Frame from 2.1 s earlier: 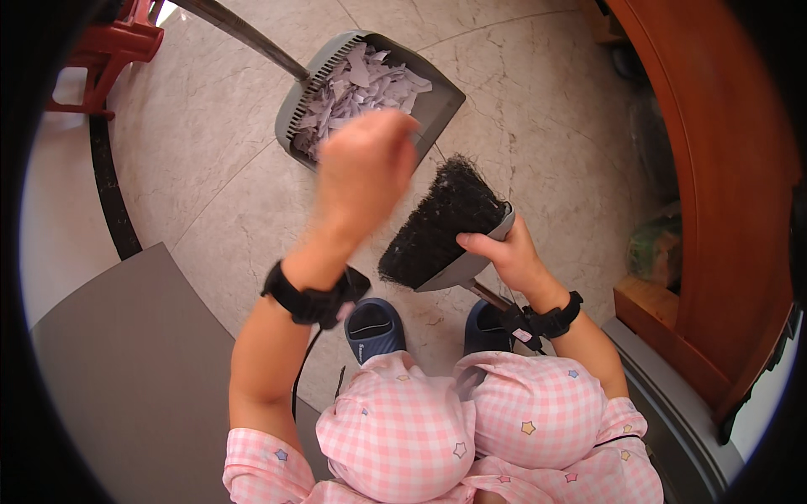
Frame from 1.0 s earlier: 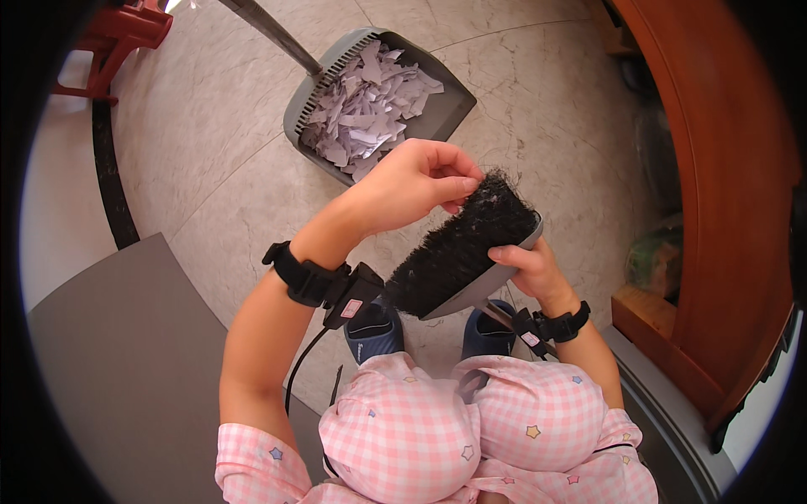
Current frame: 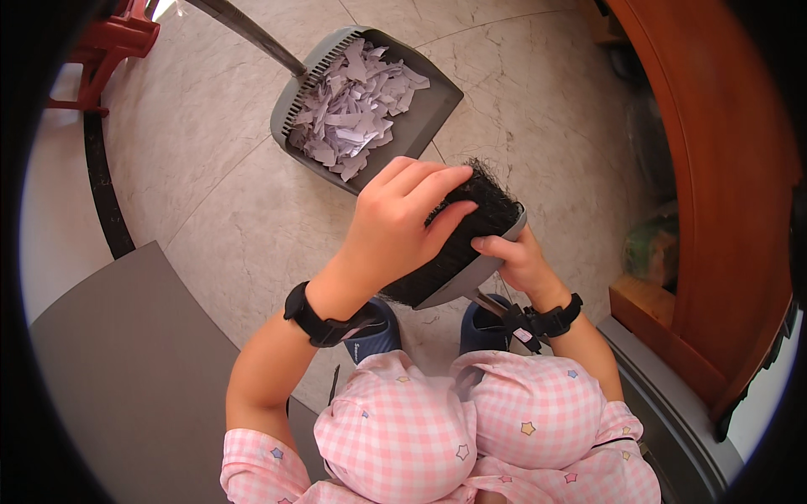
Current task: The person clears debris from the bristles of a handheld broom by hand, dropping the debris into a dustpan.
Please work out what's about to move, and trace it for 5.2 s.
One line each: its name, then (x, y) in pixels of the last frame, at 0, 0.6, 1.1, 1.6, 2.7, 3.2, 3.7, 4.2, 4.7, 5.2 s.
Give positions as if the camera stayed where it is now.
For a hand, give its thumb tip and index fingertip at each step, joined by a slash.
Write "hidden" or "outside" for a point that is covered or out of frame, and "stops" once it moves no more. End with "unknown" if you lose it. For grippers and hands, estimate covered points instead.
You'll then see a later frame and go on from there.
gray broom with black bristles: (462, 247) (501, 241) (483, 243) (480, 242) (477, 242) (469, 255) (491, 257) (487, 250) (520, 242) (594, 216)
left hand: (461, 198)/(466, 178) (369, 108)/(366, 102) (469, 207)/(465, 164) (475, 205)/(470, 199) (464, 188)/(460, 185) (373, 139)/(370, 126) (405, 127)/(399, 130) (408, 161)/(413, 124) (436, 144)/(438, 137) (429, 129)/(440, 94)
right hand: (478, 241)/(466, 208) (517, 233)/(508, 213) (503, 231)/(492, 204) (499, 233)/(487, 204) (503, 224)/(494, 192) (499, 245)/(486, 206) (519, 244)/(509, 213) (518, 235)/(514, 218) (547, 229)/(544, 212) (601, 225)/(603, 203)

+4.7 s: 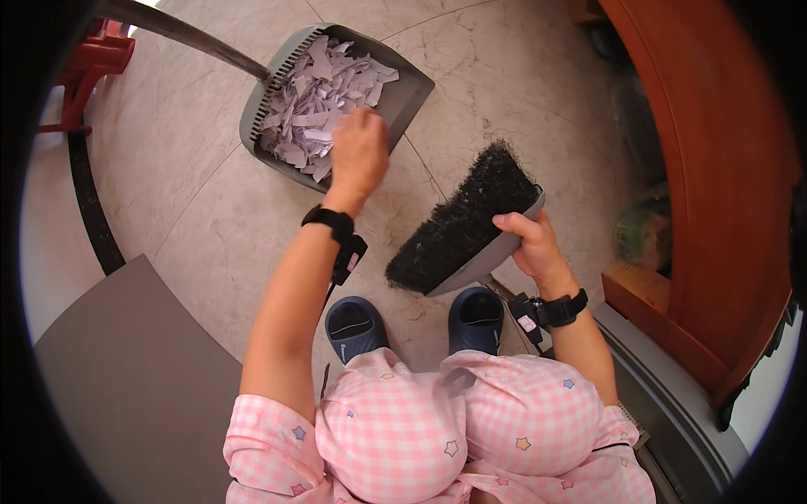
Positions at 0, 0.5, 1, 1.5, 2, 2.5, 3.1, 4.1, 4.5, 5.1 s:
gray broom with black bristles: (470, 231) (556, 194) (542, 193) (549, 206) (547, 206) (553, 187) (546, 179) (573, 190) (560, 179) (528, 190)
left hand: (378, 133)/(379, 125) (346, 116)/(348, 77) (423, 217)/(423, 180) (409, 207)/(409, 200) (395, 208)/(394, 205) (337, 118)/(334, 118) (452, 202)/(456, 190) (373, 140)/(421, 112) (453, 160)/(492, 153) (478, 215)/(466, 198)
right hand: (501, 213)/(497, 194) (565, 203)/(567, 178) (558, 203)/(558, 186) (564, 217)/(571, 193) (550, 222)/(561, 204) (557, 202)/(565, 187) (546, 195)/(557, 177) (565, 216)/(588, 171) (542, 225)/(549, 175) (540, 216)/(545, 188)

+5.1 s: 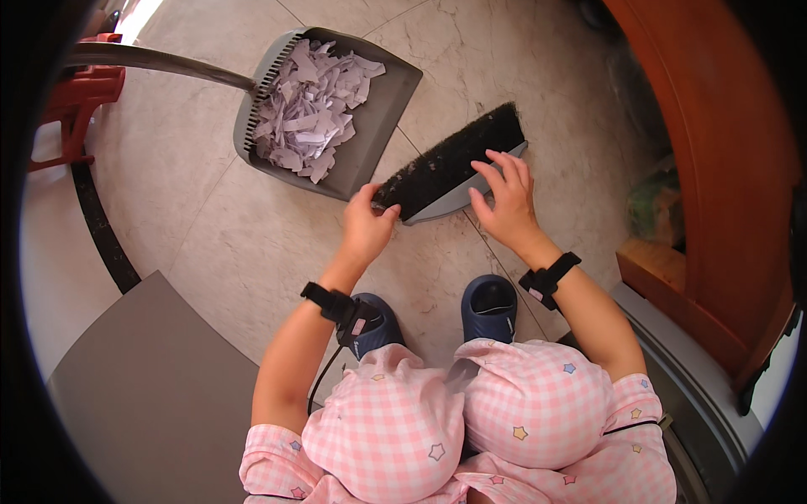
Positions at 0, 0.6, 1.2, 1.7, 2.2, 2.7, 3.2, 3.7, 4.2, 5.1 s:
gray broom with black bristles: (455, 170) (499, 140) (513, 130) (501, 149) (502, 151) (500, 151) (498, 150) (482, 147) (480, 144) (490, 152)
left hand: (402, 205)/(389, 189) (467, 144)/(462, 135) (481, 125)/(476, 122) (448, 105)/(446, 103) (459, 154)/(458, 143) (455, 149)/(450, 145) (390, 98)/(387, 97) (431, 145)/(434, 134) (436, 144)/(433, 140) (440, 146)/(438, 143)
right hand: (473, 198)/(471, 165) (479, 178)/(477, 146) (495, 165)/(492, 134) (491, 182)/(485, 156) (490, 185)/(478, 162) unknown

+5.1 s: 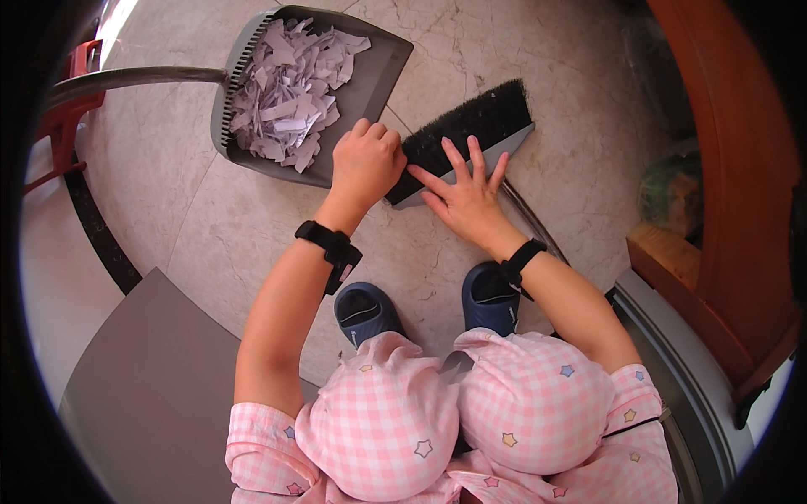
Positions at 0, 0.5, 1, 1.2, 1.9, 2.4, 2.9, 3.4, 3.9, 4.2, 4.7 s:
gray broom with black bristles: (456, 147) (456, 148) (456, 148) (456, 148) (431, 157) (412, 164) (391, 176) (409, 169) (434, 164) (449, 161) (430, 168)
left hand: (390, 146)/(387, 143) (315, 138)/(312, 115) (383, 160)/(381, 157) (349, 133)/(347, 132) (361, 155)/(358, 155) (260, 170)/(255, 163) (317, 212)/(305, 207) (348, 199)/(339, 185) (354, 171)/(353, 167) (285, 129)/(280, 125) (323, 151)/(316, 145)

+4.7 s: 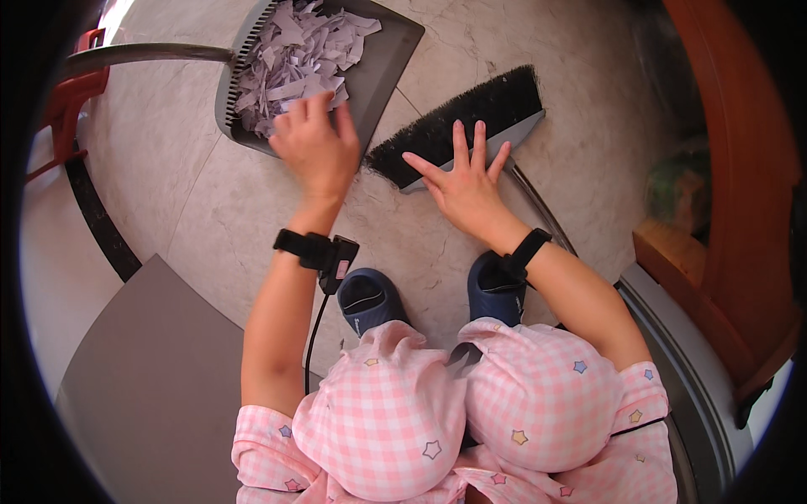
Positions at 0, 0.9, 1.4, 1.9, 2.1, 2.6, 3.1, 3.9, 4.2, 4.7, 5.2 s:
gray broom with black bristles: (463, 134) (477, 127) (489, 125) (505, 122) (503, 122) (501, 122) (505, 122) hidden hidden hidden hidden
left hand: (346, 107)/(340, 101) (412, 137)/(407, 124) (440, 120)/(427, 118) (434, 104)/(429, 102) (442, 123)/(438, 117) (446, 114)/(441, 115) (327, 80)/(324, 72) (388, 103)/(377, 103) (269, 83)/(264, 92) (348, 126)/(337, 130) (256, 101)/(246, 115)
right hand: (429, 182)/(412, 155) (438, 175)/(448, 134) (449, 171)/(459, 132) (465, 168)/(471, 129) unknown

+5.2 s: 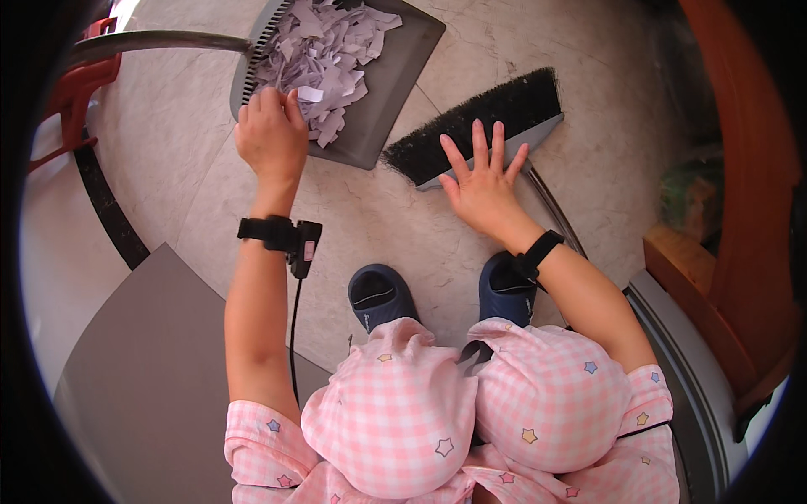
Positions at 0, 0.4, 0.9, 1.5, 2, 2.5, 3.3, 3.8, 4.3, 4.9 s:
left hand: (295, 92)/(283, 106) (355, 148)/(344, 136) (373, 153)/(367, 153) (268, 108)/(259, 114) (368, 157)/(366, 144) (336, 137)/(334, 140) (363, 165)/(368, 148) (351, 177)/(351, 177) (241, 119)/(242, 113) (331, 172)/(342, 165)

